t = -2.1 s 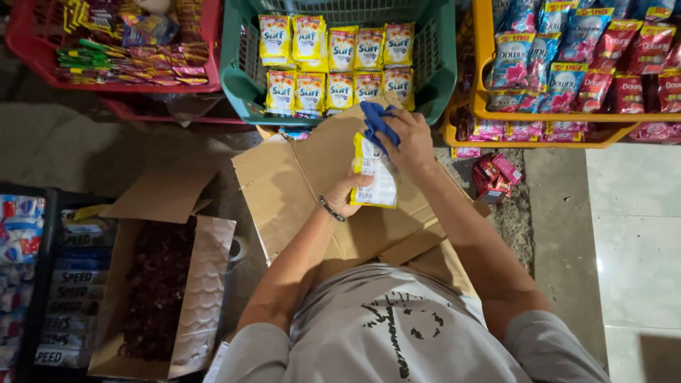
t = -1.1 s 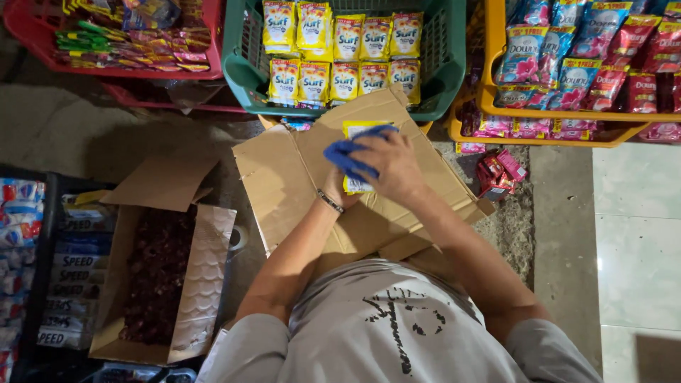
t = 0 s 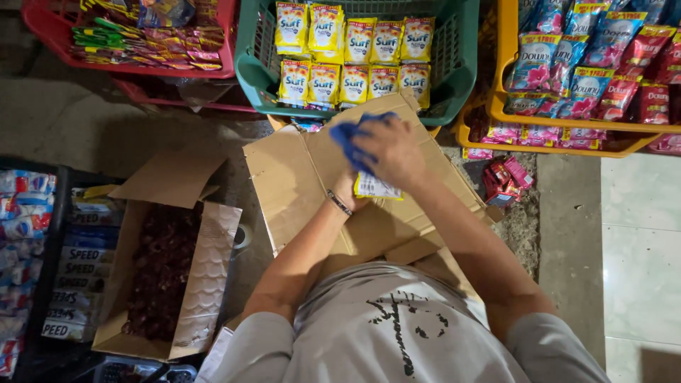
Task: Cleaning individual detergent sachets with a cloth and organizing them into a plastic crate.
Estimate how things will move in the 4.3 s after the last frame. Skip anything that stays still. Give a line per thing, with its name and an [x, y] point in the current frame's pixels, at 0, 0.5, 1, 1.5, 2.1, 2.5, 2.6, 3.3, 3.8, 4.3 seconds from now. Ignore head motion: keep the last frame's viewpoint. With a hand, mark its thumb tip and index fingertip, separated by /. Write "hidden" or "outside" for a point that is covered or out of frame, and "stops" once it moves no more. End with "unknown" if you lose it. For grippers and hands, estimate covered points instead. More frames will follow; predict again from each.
blue cloth: [356, 141] [420, 125] [416, 148] [436, 164] [378, 141] [386, 160] [380, 187] [426, 168] [431, 209] [448, 186]
bundle of yellow Surf sachets: [378, 173] [366, 153] [381, 155] [371, 164] [379, 176] [379, 172] [379, 158] [384, 184] [394, 191] [409, 199]
left hand: [353, 145]/[375, 146] [331, 142]/[360, 133] [363, 145]/[376, 134] [341, 141]/[376, 142] [361, 150]/[382, 151] [373, 146]/[389, 152] [364, 143]/[390, 151] [363, 160]/[391, 164] [375, 167]/[398, 173] [387, 172]/[416, 180]
right hand: [363, 156]/[353, 143] [421, 115]/[424, 107] [403, 142]/[406, 132] [414, 170]/[422, 142] [375, 161]/[376, 145] [383, 181]/[383, 164] [383, 205]/[380, 189] [419, 153]/[424, 152] [424, 199]/[443, 192] [439, 170]/[452, 158]

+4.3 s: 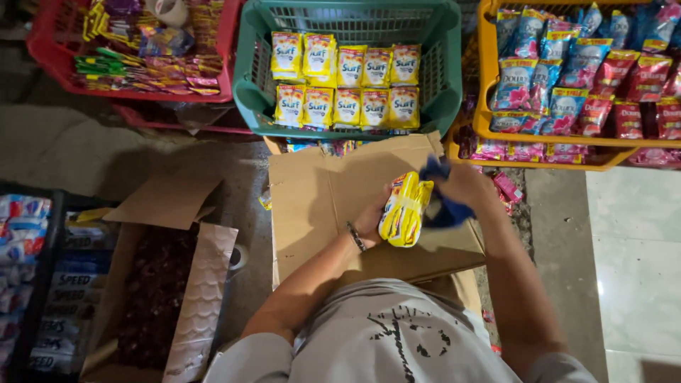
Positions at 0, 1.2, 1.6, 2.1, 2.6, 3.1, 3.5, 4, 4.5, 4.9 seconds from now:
blue cloth: [443, 197] [399, 227] [373, 266] stops
bundle of yellow Surf sachets: [405, 210] [359, 191] [349, 177] [371, 175] [371, 178] [383, 176] [373, 181] [369, 182] [370, 183] [384, 192]
left hand: [383, 184]/[412, 192] [335, 182]/[361, 176] [319, 175]/[335, 166] [368, 183]/[355, 167] [374, 193]/[361, 171] [383, 194]/[355, 164] [368, 183]/[367, 172] [363, 179]/[365, 173] [356, 171]/[363, 169] [371, 177]/[373, 172]
right hand: [434, 182]/[446, 171] [395, 241]/[399, 219] [408, 237]/[398, 227] [377, 188]/[378, 169] [379, 185]/[382, 165] [394, 181]/[396, 166] [381, 197]/[395, 164] [377, 188]/[383, 169] [379, 186]/[379, 168] [400, 173]/[392, 167]

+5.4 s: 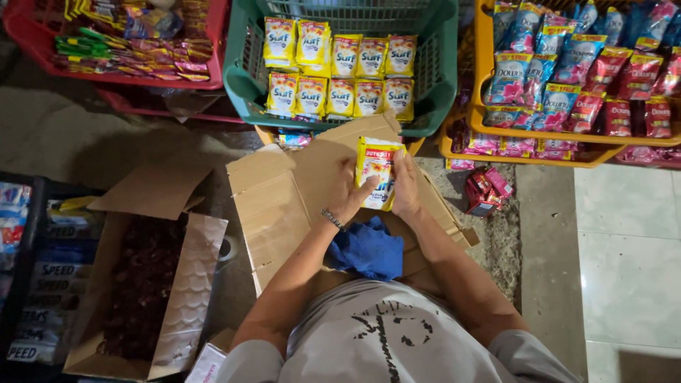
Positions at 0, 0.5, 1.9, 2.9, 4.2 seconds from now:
bundle of yellow Surf sachets: [378, 173] [397, 169] [405, 175] [409, 177] [400, 172]
left hand: [381, 177]/[366, 158] [366, 164]/[373, 167] [362, 171]/[360, 166] [369, 174]/[368, 163] [375, 170]/[376, 173]
right hand: [403, 153]/[394, 150] [432, 147]/[389, 145] [423, 153]/[388, 147] [425, 156]/[388, 148] [424, 150]/[391, 149]

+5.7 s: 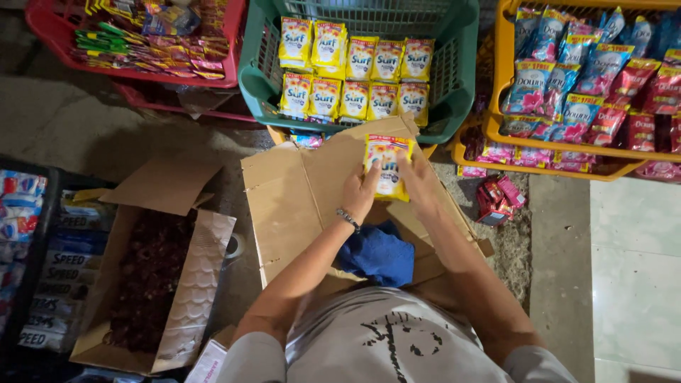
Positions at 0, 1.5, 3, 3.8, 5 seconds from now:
blue cloth: [377, 254] [377, 254] [377, 254] [377, 254] [402, 190]
bundle of yellow Surf sachets: [387, 167] [380, 144] [370, 48] [354, 56] [354, 56]
flattened cardboard sheet: [356, 211] [356, 211] [356, 211] [356, 211] [372, 218]
left hand: [383, 165]/[377, 171] [387, 146]/[372, 142] [362, 75]/[355, 48] [365, 113]/[359, 114] [368, 188]/[365, 173]
right hand: [394, 148]/[397, 150] [386, 149]/[392, 138] [365, 61]/[376, 52] [364, 99]/[370, 83] [390, 207]/[398, 181]

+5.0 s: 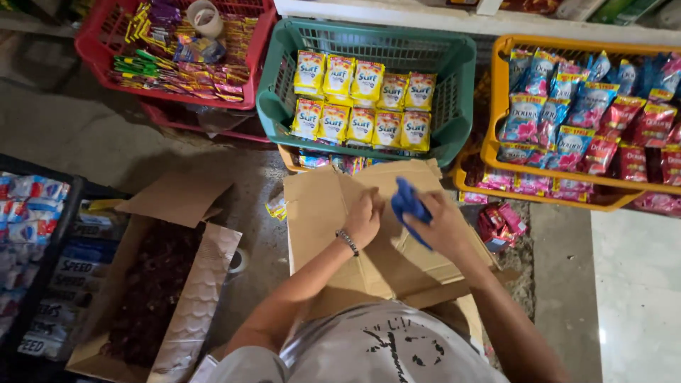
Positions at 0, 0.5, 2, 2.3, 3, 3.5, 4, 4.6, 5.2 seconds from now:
blue cloth: [411, 211] [409, 209] [446, 232] [445, 244] [451, 255] [448, 250] [424, 224] [401, 210] [415, 194]
bundle of yellow Surf sachets: hidden hidden [303, 219] [303, 219] [303, 219] [303, 219] [294, 208] [249, 178] [373, 203]
flattened cardboard sheet: [381, 236] [388, 235] [393, 239] [387, 238] [392, 233] [382, 226] [344, 213] [342, 252] [377, 228]
left hand: [381, 206]/[378, 192] [391, 215]/[388, 190] [302, 242]/[298, 247] [315, 230]/[309, 228] [320, 235]/[307, 222] [317, 236]/[313, 221] [281, 200]/[277, 193] [243, 215]/[231, 185] [347, 184]/[378, 183]
right hand: [403, 225]/[411, 200] [393, 229]/[394, 206] [409, 246]/[415, 226] [403, 252]/[409, 232] [407, 257]/[412, 236] [403, 253]/[410, 234] [383, 231]/[390, 212] [375, 237]/[379, 215] [424, 203]/[422, 194]

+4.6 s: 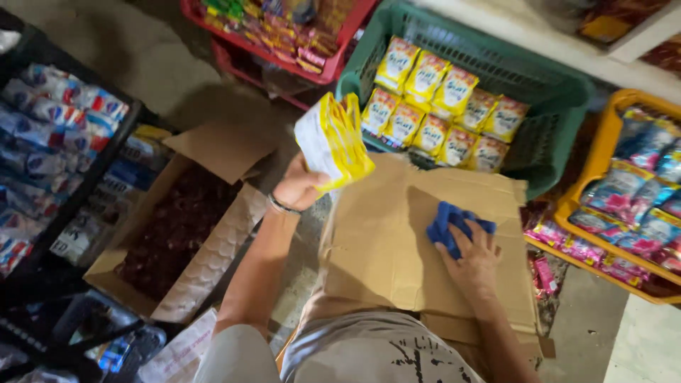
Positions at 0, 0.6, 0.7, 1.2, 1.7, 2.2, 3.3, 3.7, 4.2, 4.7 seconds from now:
blue cloth: [456, 228] [488, 223] [476, 220] [503, 215] [498, 207] [457, 217] [517, 209] [468, 210] [460, 260] [495, 264]
bundle of yellow Surf sachets: [334, 143] [436, 211] [439, 214] [452, 222] [431, 222] [426, 220] [436, 221] [430, 232] [439, 222] [433, 221]
flattened cardboard sheet: [424, 253] [491, 245] stops
left hand: [332, 178]/[329, 143] [431, 185]/[458, 194] [439, 186]/[458, 197] [450, 197]/[439, 201] [443, 215]/[449, 216] [435, 195]/[456, 209] [447, 219]/[450, 209] [433, 199]/[448, 213] [446, 205]/[456, 215] [447, 225]/[445, 212]
right hand: [436, 247]/[448, 227] [496, 231]/[492, 220] [476, 225]/[476, 218] [500, 217]/[489, 213] [483, 204]/[505, 193] [440, 239]/[448, 220] [507, 209]/[524, 200] [451, 232]/[457, 213] [462, 291]/[445, 268] [499, 275]/[500, 255]

